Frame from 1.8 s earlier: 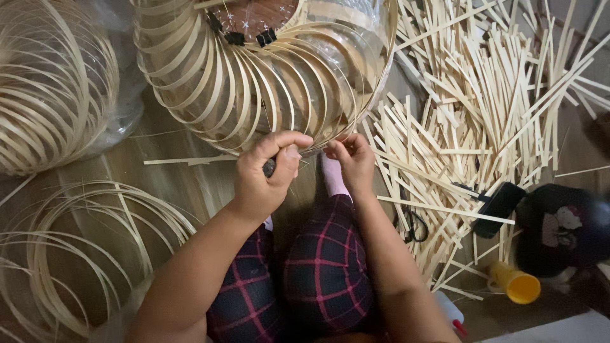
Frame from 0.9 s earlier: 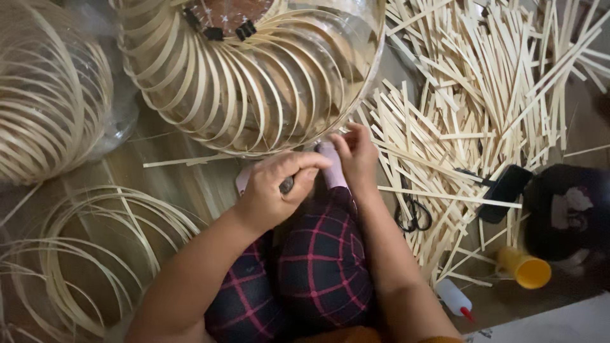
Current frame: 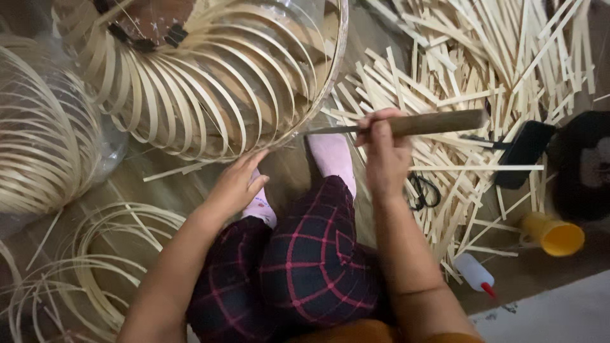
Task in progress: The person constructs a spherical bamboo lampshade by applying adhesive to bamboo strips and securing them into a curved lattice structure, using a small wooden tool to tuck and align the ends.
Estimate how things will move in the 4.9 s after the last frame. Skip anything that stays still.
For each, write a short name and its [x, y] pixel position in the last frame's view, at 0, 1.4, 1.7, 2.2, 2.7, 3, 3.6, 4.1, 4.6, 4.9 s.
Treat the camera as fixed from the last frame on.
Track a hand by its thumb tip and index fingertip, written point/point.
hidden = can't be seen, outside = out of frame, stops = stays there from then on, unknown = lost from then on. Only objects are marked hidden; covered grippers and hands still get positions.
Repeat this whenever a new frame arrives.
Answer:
round bamboo lampshade on mold: [195, 57] [183, 53] [178, 36] [149, 20] [149, 26] [145, 19] [146, 36] [178, 27] [185, 26] [185, 25]
wooden-handled knife: [400, 125] [364, 164] stops
thin binding thread: hidden [289, 153] [271, 139] [214, 96] outside [93, 80] [148, 174] [168, 206] stops
left hand: [268, 179]/[266, 145] [275, 147]/[268, 146] [277, 143]/[269, 143] [270, 138]/[268, 122] [280, 118]/[266, 70] [277, 118]/[259, 72] [264, 141]/[251, 103] [240, 178]/[245, 155] [244, 177]/[254, 151] [240, 182]/[240, 155]
right hand: [379, 124]/[377, 120] [309, 138]/[307, 135] [330, 93]/[331, 98] outside outside outside [350, 82]/[352, 73] [269, 145]/[267, 138] [271, 146]/[269, 139] [311, 140]/[309, 132]

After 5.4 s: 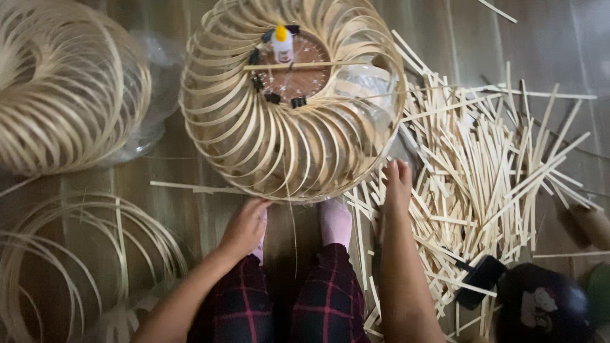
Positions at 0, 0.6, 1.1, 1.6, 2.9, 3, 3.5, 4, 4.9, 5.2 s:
round bamboo lampshade on mold: [293, 91] [272, 110] [264, 114] [257, 119] [269, 115] [269, 115] [269, 115] [269, 115] [267, 106] [267, 108]
flat bamboo strip: hidden hidden hidden hidden [375, 224] [376, 228] [388, 201] [334, 186] [332, 143] [330, 144]
left hand: [264, 220]/[268, 200] [182, 190]/[184, 179] [183, 203]/[186, 199] [185, 210]/[189, 202] [353, 220]/[355, 217] [351, 214]/[351, 213] [308, 187]/[312, 184] [309, 177]/[310, 169] [313, 177]/[300, 141] [314, 178]/[302, 142]
right hand: [393, 162]/[394, 158] [337, 214]/[329, 216] [401, 212]/[402, 211] [412, 190]/[417, 185] [391, 235]/[382, 231] [393, 236]/[390, 231] [524, 216]/[515, 215] [369, 181]/[364, 177] [349, 153]/[331, 138] [350, 150]/[331, 136]

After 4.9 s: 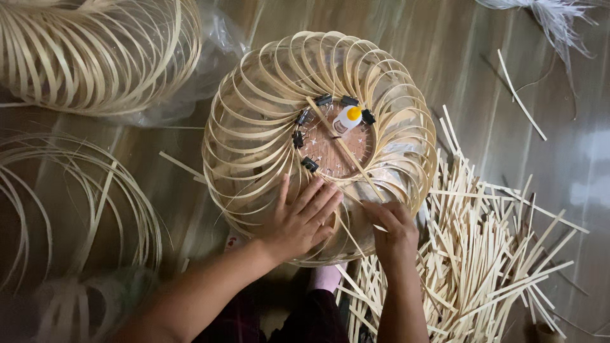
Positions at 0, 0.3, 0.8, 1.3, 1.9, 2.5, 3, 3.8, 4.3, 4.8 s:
flat bamboo strip: [367, 207] [365, 207] [396, 235] [392, 228] [381, 218] [372, 213] [372, 213] [373, 211] [369, 206] [365, 206]
flat bamboo strip: hidden hidden hidden [420, 236] [388, 219] [406, 227] [383, 220] [401, 218] [398, 217] [394, 209]
right hand: [377, 220]/[368, 202] [379, 218]/[368, 199] [467, 259]/[493, 258] [419, 237]/[428, 219] [389, 218]/[383, 207] [380, 216]/[368, 201] [388, 222]/[377, 209] [381, 205]/[400, 202] [378, 205]/[401, 193] [371, 202]/[406, 175]

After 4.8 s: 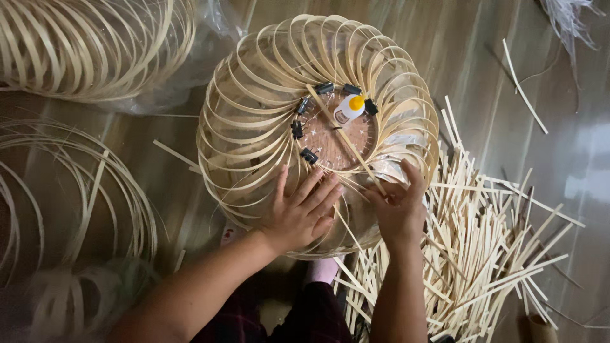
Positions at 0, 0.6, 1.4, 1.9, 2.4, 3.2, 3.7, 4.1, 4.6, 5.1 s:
round bamboo lampshade on mold: [318, 134] [316, 135] [320, 137] [320, 136] [319, 137] [319, 137] [326, 142] stops
flat bamboo strip: [362, 194] [369, 203] [377, 208] [375, 207] [373, 201] [374, 203] [408, 224] [405, 226] [381, 208] [371, 203]
flat bamboo strip: [391, 198] [401, 210] [425, 221] [418, 217] [413, 211] [414, 212] [419, 211] [425, 216] [423, 213] [422, 210]
right hand: [368, 191]/[404, 164] [376, 199]/[406, 178] [390, 199]/[405, 198] [389, 198]/[402, 196] [389, 195]/[401, 195] [384, 195]/[396, 199] [430, 261]/[436, 260] [420, 244]/[427, 240] [384, 212]/[387, 207] [381, 212]/[376, 202]

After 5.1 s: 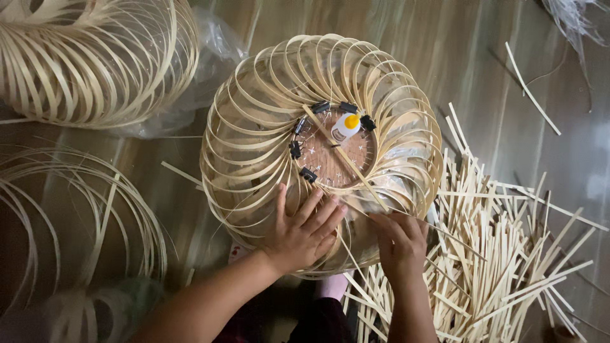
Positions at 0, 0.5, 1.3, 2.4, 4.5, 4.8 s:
round bamboo lampshade on mold: [321, 154] [322, 151] [321, 152] [318, 148] [333, 164] [329, 162]
flat bamboo strip: [367, 216] [369, 217] [380, 228] [380, 227] [418, 258] [411, 253]
flat bamboo strip: [419, 222] [413, 214] [403, 215] [413, 231] [431, 233] [427, 233]
right hand: [379, 224]/[373, 215] [380, 221]/[375, 212] [404, 211]/[406, 209] [388, 213]/[382, 208] [434, 334]/[433, 326] [528, 332]/[521, 332]

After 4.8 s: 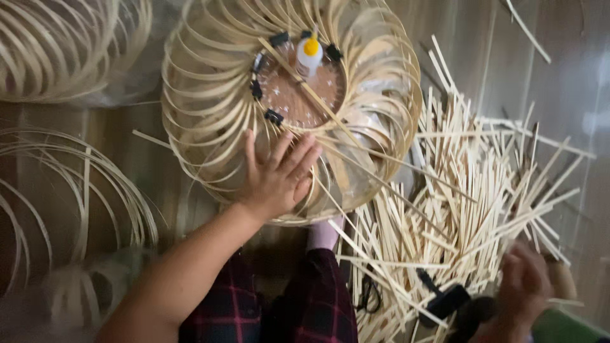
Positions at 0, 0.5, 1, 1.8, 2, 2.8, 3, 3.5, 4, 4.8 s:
round bamboo lampshade on mold: [293, 102] [289, 90] [288, 87] [283, 89] [282, 90] [281, 89] [281, 89] [282, 88] [283, 96] [281, 109]
flat bamboo strip: [386, 186] [385, 181] [380, 172] [372, 171] [371, 171] [366, 167] [367, 167] [367, 165] [392, 185] [404, 205]
flat bamboo strip: [400, 163] [399, 151] [396, 148] [399, 148] [394, 150] [397, 150] [398, 151] [392, 144] [403, 152] [407, 166]
right hand: [510, 254]/[505, 256] [455, 166]/[455, 158] [417, 154]/[414, 148] [401, 150]/[398, 145] [387, 146]/[385, 143] [390, 145]/[389, 140] [392, 144]/[389, 139] [391, 143]/[394, 139] [329, 158]/[331, 136] [334, 122]/[347, 91]

